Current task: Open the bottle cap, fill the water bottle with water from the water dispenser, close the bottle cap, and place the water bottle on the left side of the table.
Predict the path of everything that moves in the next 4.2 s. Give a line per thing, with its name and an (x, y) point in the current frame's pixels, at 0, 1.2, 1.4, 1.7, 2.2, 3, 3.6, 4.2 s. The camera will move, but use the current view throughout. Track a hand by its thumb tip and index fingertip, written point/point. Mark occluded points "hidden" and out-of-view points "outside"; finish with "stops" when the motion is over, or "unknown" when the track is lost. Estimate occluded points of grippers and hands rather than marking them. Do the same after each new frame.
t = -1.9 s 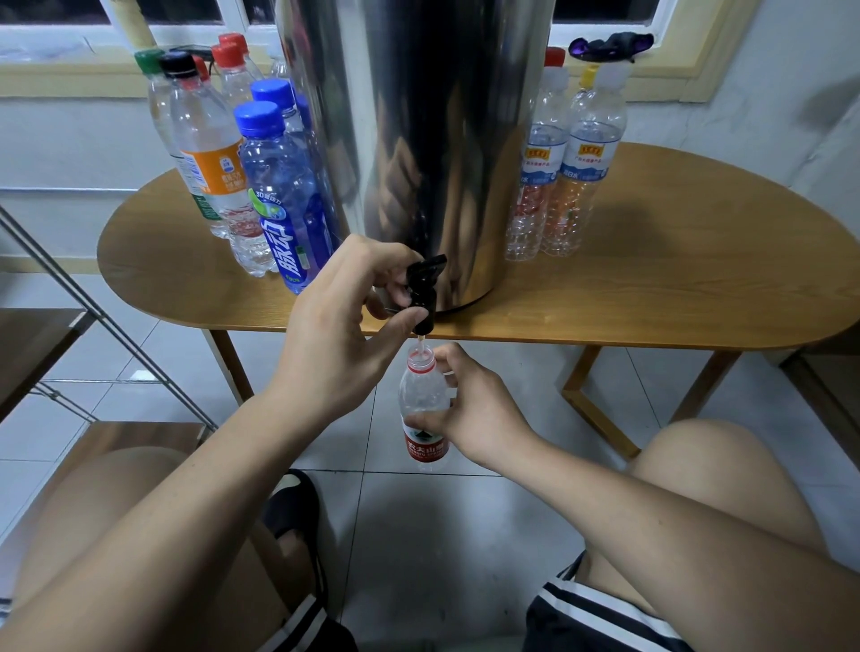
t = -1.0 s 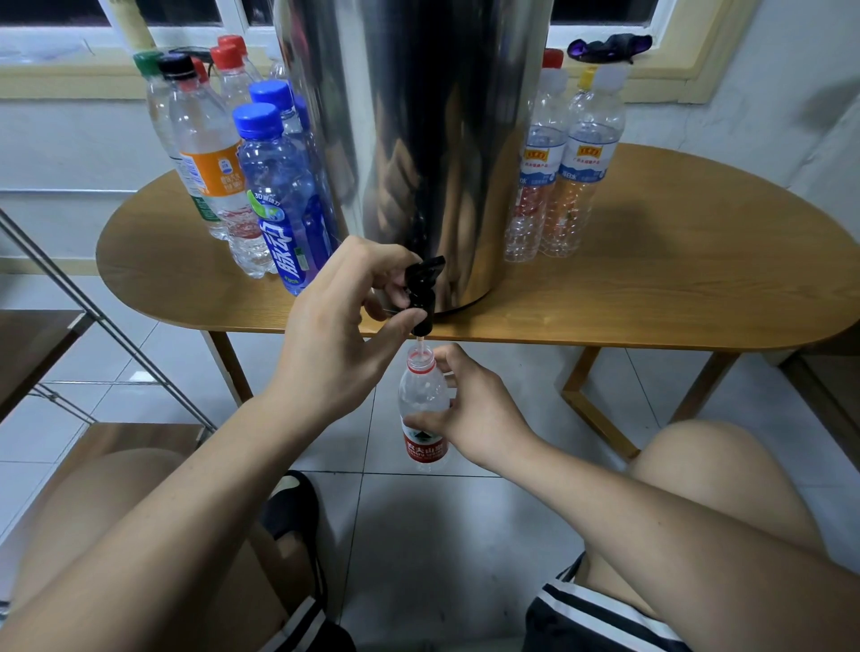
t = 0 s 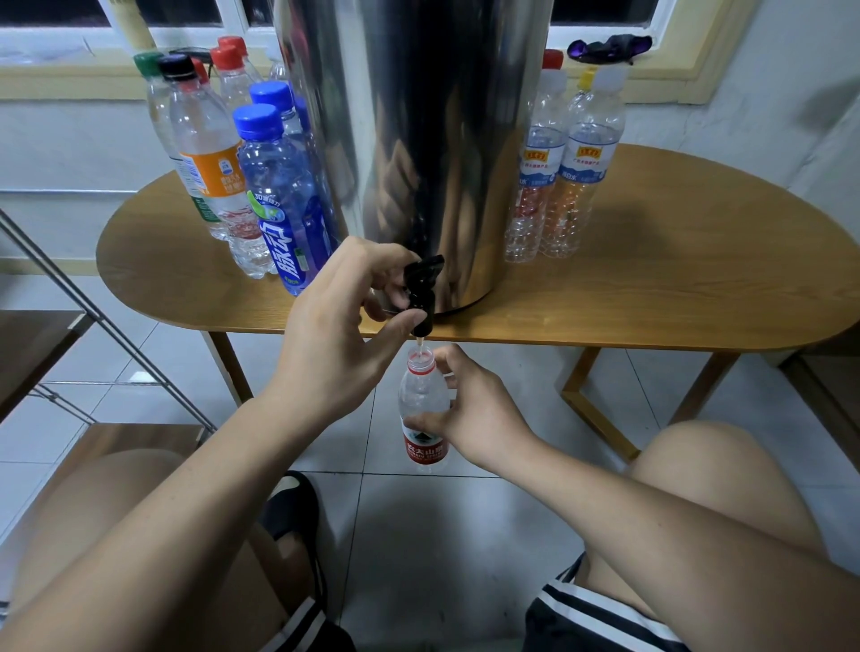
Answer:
clear water bottle with red and white label: (425, 407) (426, 406) (427, 408) (427, 412) (431, 414) (432, 426) (421, 440) (426, 440)
red bottle cap: hidden (344, 314) (344, 314) (336, 314) (330, 306) (392, 362) (413, 384) (414, 388)
left hand: (416, 315)/(404, 262) (407, 315)/(397, 248) (371, 308)/(362, 269) (356, 326)/(353, 301) (336, 316)/(346, 294) (395, 370)/(396, 353) (428, 403)/(413, 377) (432, 411)/(435, 374)
right hand: (402, 419)/(423, 362) (405, 416)/(425, 364) (406, 419)/(426, 363) (410, 424)/(427, 371) (413, 425)/(431, 372) (413, 436)/(426, 379) (402, 449)/(416, 397) (402, 450)/(414, 392)

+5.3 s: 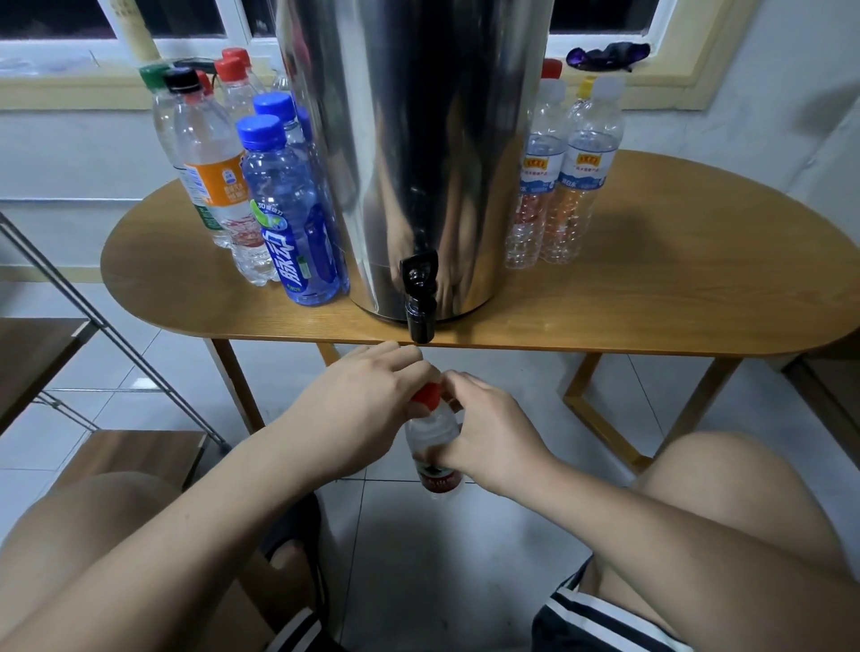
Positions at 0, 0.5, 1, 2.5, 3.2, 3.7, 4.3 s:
clear water bottle with red and white label: (434, 440) (432, 443) (451, 420) (214, 215) (210, 189) stops
red bottle cap: (426, 395) (425, 395) (459, 367) (172, 115) (170, 96) stops
left hand: (420, 407)/(427, 382) (439, 402)/(403, 395) (441, 430)/(427, 374) (238, 227)/(197, 182) (235, 229)/(176, 174) (321, 315)/(306, 290) (355, 340)/(357, 320)
right hand: (414, 448)/(430, 399) (410, 453)/(429, 407) (429, 431)/(453, 382) (429, 431)/(430, 395) (435, 423)/(436, 393) (489, 339)/(493, 326) (556, 216)/(606, 169)

